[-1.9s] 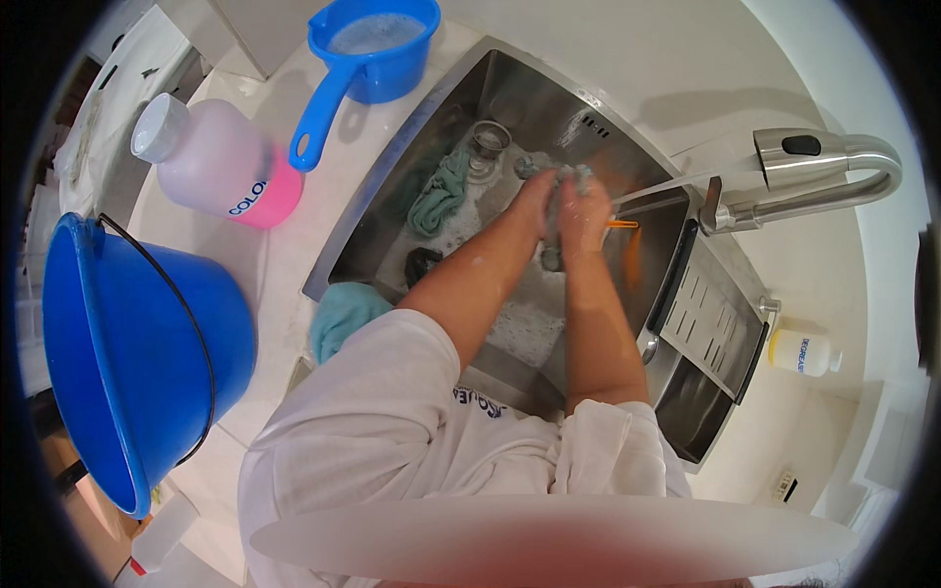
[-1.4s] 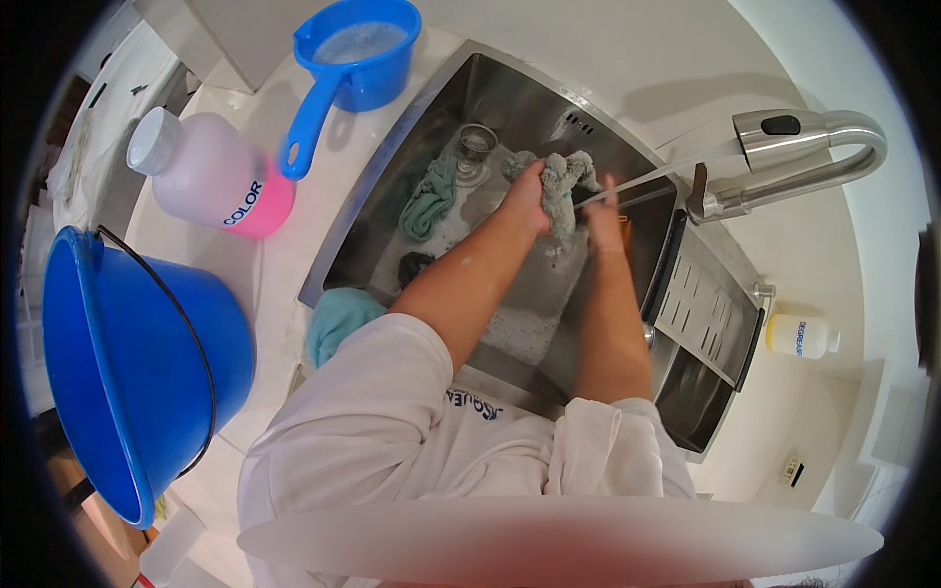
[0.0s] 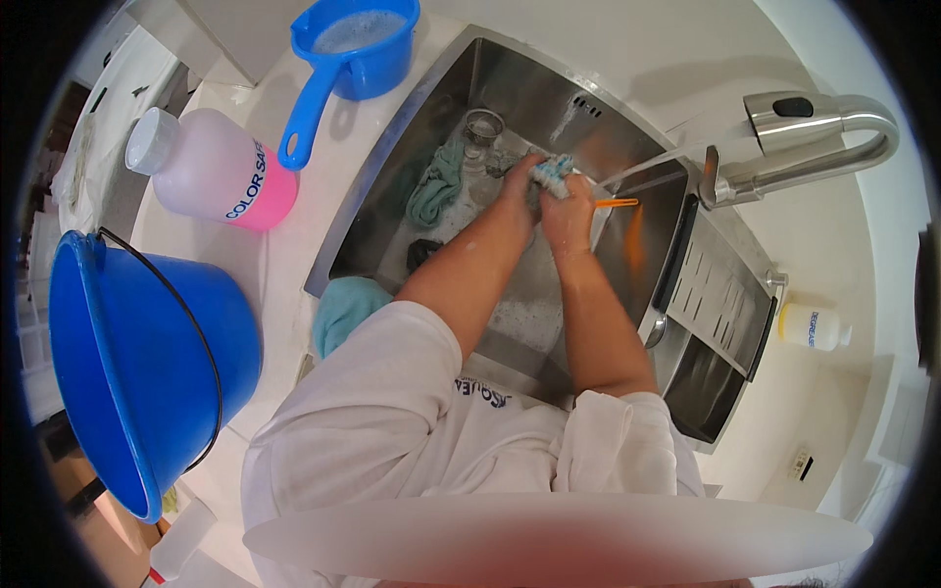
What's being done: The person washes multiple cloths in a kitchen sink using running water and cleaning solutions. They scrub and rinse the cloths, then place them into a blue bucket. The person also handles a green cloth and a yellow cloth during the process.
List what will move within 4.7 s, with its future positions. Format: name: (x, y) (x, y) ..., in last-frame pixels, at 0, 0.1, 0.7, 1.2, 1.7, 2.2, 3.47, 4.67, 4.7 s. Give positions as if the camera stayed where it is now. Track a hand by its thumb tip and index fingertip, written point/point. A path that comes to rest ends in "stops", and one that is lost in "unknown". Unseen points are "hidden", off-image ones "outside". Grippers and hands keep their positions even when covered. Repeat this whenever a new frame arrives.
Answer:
gray-green cloth: (550, 178) (563, 172) (564, 167) (573, 173) (586, 177) (580, 166) (568, 169) (607, 214) (612, 214)
left hand: (538, 155)/(554, 160) (553, 155)/(564, 164) (563, 156)/(578, 162) (537, 153)/(550, 184) (558, 153)/(576, 160) (562, 145)/(569, 155) (567, 134)/(574, 148) (624, 176)/(624, 186) (627, 187)/(627, 196)
right hand: (549, 183)/(552, 175) (566, 175)/(572, 166) (555, 159)/(566, 158) (593, 146)/(592, 141) (614, 160)/(610, 151) (612, 159)/(607, 157) (584, 181)/(587, 153) (621, 173)/(606, 174) (619, 176)/(604, 172)

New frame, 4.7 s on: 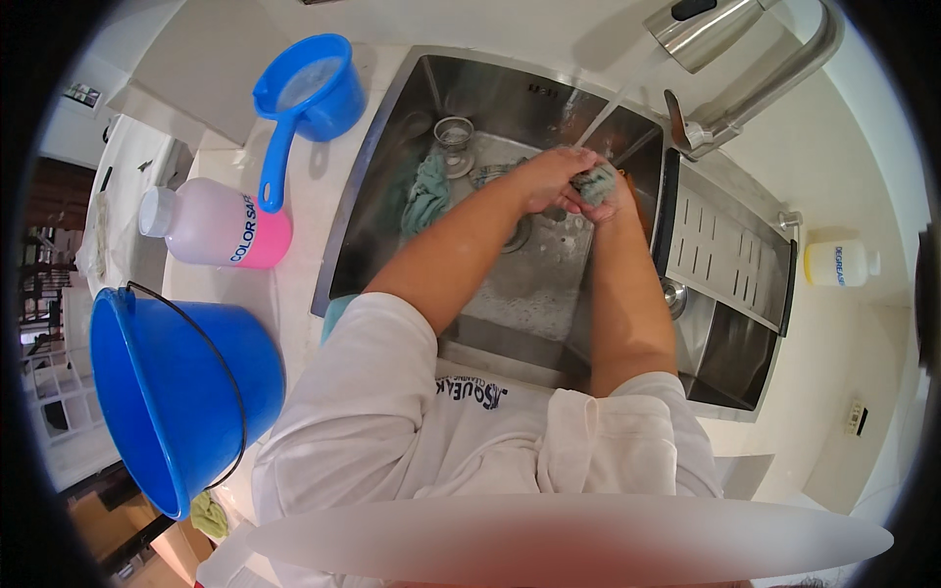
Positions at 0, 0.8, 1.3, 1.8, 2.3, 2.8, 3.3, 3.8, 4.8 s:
gray-green cloth: (593, 184) (592, 170) (590, 171) (545, 156) (518, 162) (514, 185) (556, 192) (565, 175) (597, 228)
left hand: (594, 152)/(599, 162) (555, 142)/(552, 121) (584, 146)/(588, 138) (517, 126)/(533, 123) (554, 169)/(565, 183) (519, 165)/(531, 163) (563, 166)/(588, 147) (562, 155)/(569, 128) (533, 271)/(541, 252)
right hand: (593, 145)/(579, 146) (641, 181)/(646, 158) (599, 150)/(566, 136) (592, 142)/(587, 139) (500, 208)/(504, 200) (517, 216)/(525, 201) (664, 99)/(667, 86) (603, 151)/(599, 109) (620, 192)/(603, 181)

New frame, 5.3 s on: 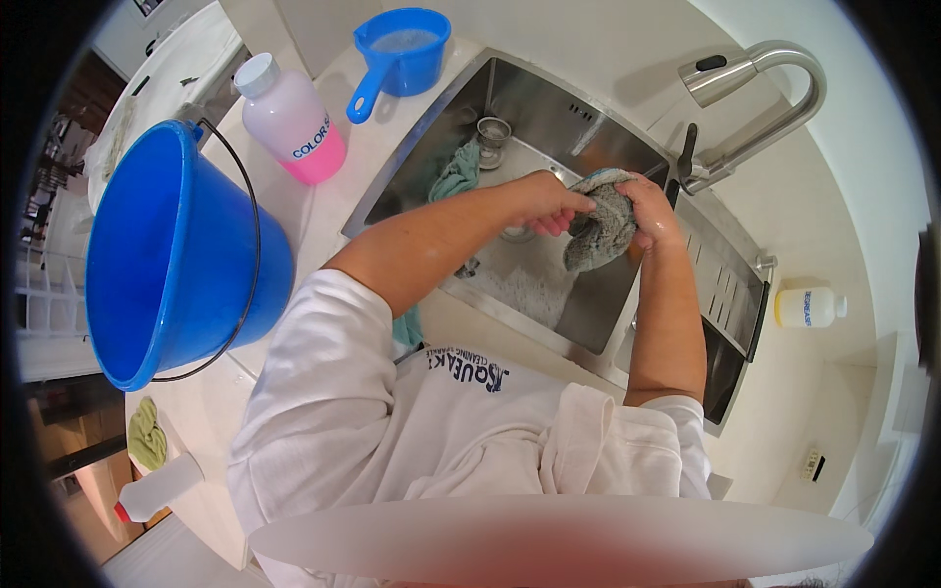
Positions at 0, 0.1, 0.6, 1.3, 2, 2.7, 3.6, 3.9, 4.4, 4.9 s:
gray-green cloth: (601, 219) (597, 219) (591, 221) (546, 268) (542, 265) stops
Color Safe bottle of pink liquid: (291, 123) (291, 123) (291, 123) (291, 123) (306, 93) (650, 140) (672, 200) (669, 206) (686, 227) (672, 229)
white bottle cap: (256, 75) (256, 75) (256, 75) (256, 75) (385, 20) (734, 48) (675, 124) (628, 103) (514, 153) (458, 183)
left hand: (589, 208)/(570, 218) (584, 211)/(570, 218) (491, 165)/(490, 168) (421, 117)/(427, 96) (288, 32)/(292, 28) (724, 78)/(716, 34) (687, 169)/(696, 140) (631, 112)/(603, 97) (463, 181)/(467, 170) (504, 240)/(505, 226)
right hand: (619, 183)/(607, 178) (615, 182)/(603, 178) (619, 184)/(609, 182) (562, 230)/(567, 225) (561, 209)/(558, 198) (708, 223)/(628, 157) (716, 264)/(692, 222) (715, 268)/(691, 228) (726, 289)/(705, 247) (723, 287)/(700, 246)

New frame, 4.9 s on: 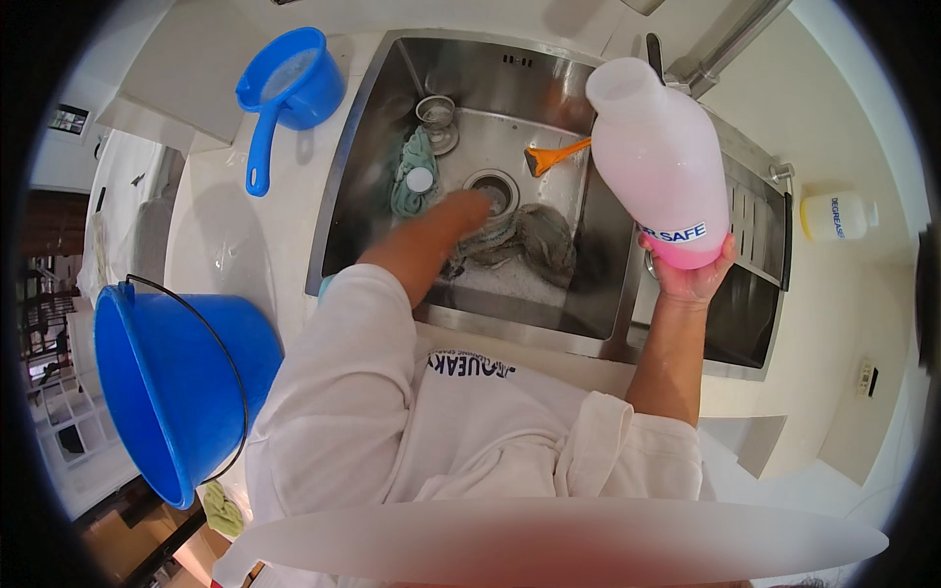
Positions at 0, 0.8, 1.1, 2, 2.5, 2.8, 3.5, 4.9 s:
gray-green cloth: (529, 240) (496, 221) (503, 227) (503, 227) (503, 227) (503, 227) (503, 227) (472, 206)
Color Safe bottle of pink liquid: (662, 169) (659, 177) (609, 183) (549, 184) (568, 194) (602, 220) (663, 280) (282, 153)
left hand: (486, 221)/(483, 205) (464, 145)/(453, 125) (518, 94)/(532, 124) (477, 111)/(479, 129) (502, 114)/(501, 131) (542, 134)/(538, 149) (631, 193)/(619, 203) (262, 93)/(260, 29)
right hand: (736, 236)/(699, 186) (730, 244)/(694, 197) (694, 230)/(675, 191) (624, 205)/(618, 181) (648, 225)/(644, 200) (682, 266)/(680, 231) (728, 343)/(731, 301) (535, 227)/(540, 213)

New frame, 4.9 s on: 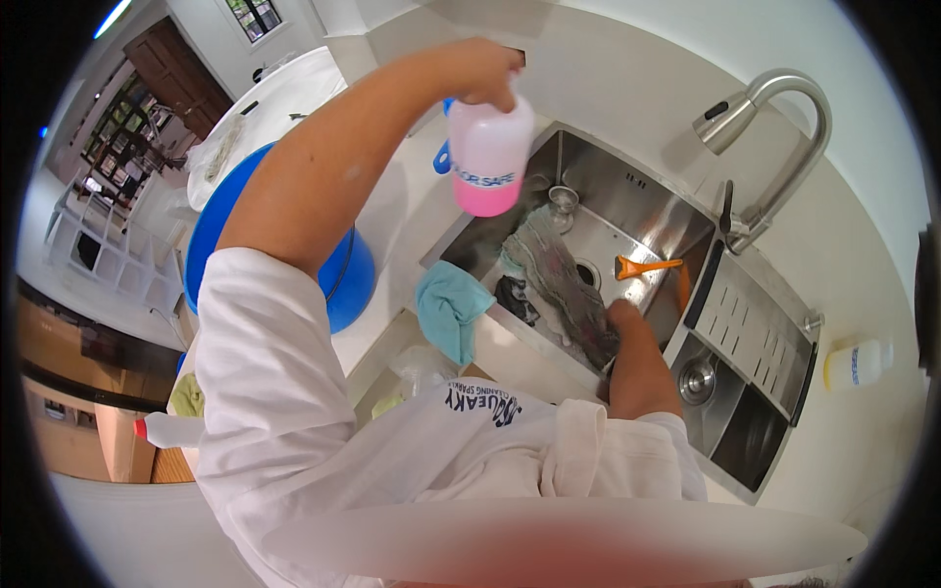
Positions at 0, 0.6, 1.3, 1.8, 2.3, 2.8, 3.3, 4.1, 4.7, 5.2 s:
gray-green cloth: (560, 282) (559, 284) (611, 265) (581, 268) (579, 255) (573, 250) (580, 249) (595, 269) (611, 256) (577, 292)
Color Safe bottle of pink liquid: (490, 147) (419, 162) stops
left hand: (504, 106)/(512, 71) (412, 123)/(410, 103) (599, 260)/(603, 257) (593, 229)/(607, 237) (591, 235)/(599, 245) (588, 236)/(598, 240) (595, 225)/(609, 231) (622, 243)/(618, 245) (607, 225)/(612, 239) (604, 242)/(617, 252)
right hand: (601, 321)/(608, 314) (594, 317)/(599, 313) (636, 254)/(642, 246) (581, 261)/(585, 244) (576, 257)/(582, 257) (572, 261)/(579, 259) (578, 251)/(587, 253) (613, 272)/(611, 261) (633, 243)/(635, 243) (594, 240)/(600, 248)

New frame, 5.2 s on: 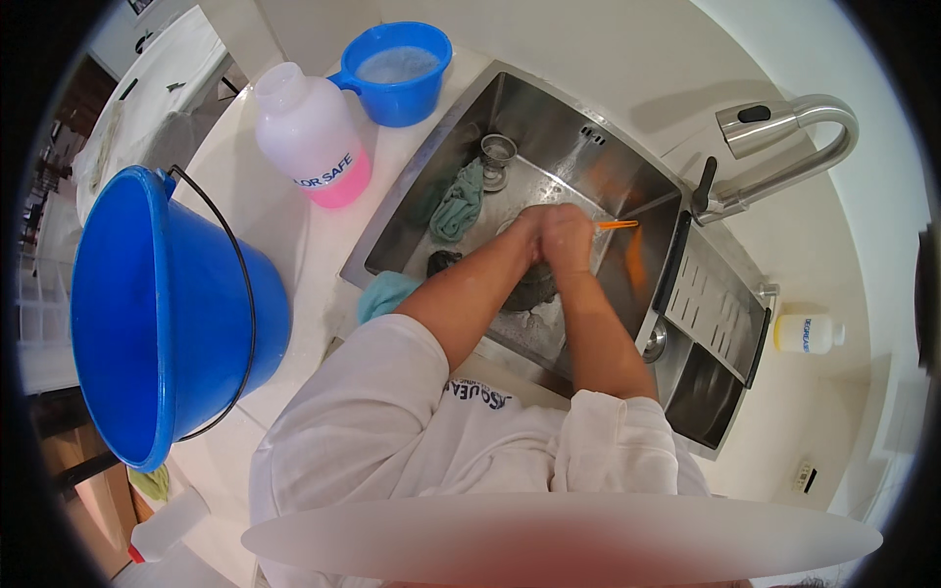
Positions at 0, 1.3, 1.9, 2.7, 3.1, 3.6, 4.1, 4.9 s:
gray-green cloth: (532, 276) (614, 233) (534, 256) (556, 262) (588, 244) (551, 242) (551, 221) (586, 234)
left hand: (556, 209)/(570, 219) (580, 201)/(580, 214) (555, 190)/(577, 207) (581, 222)/(577, 232) (578, 207)/(578, 217) (556, 201)/(564, 217) (552, 201)/(563, 215) (578, 196)/(587, 213)
right hand: (547, 210)/(554, 219) (665, 210)/(651, 197) (538, 202)/(543, 208) (574, 244)/(570, 233) (617, 227)/(613, 214) (553, 215)/(556, 221) (535, 222)/(543, 227) (610, 198)/(610, 192)

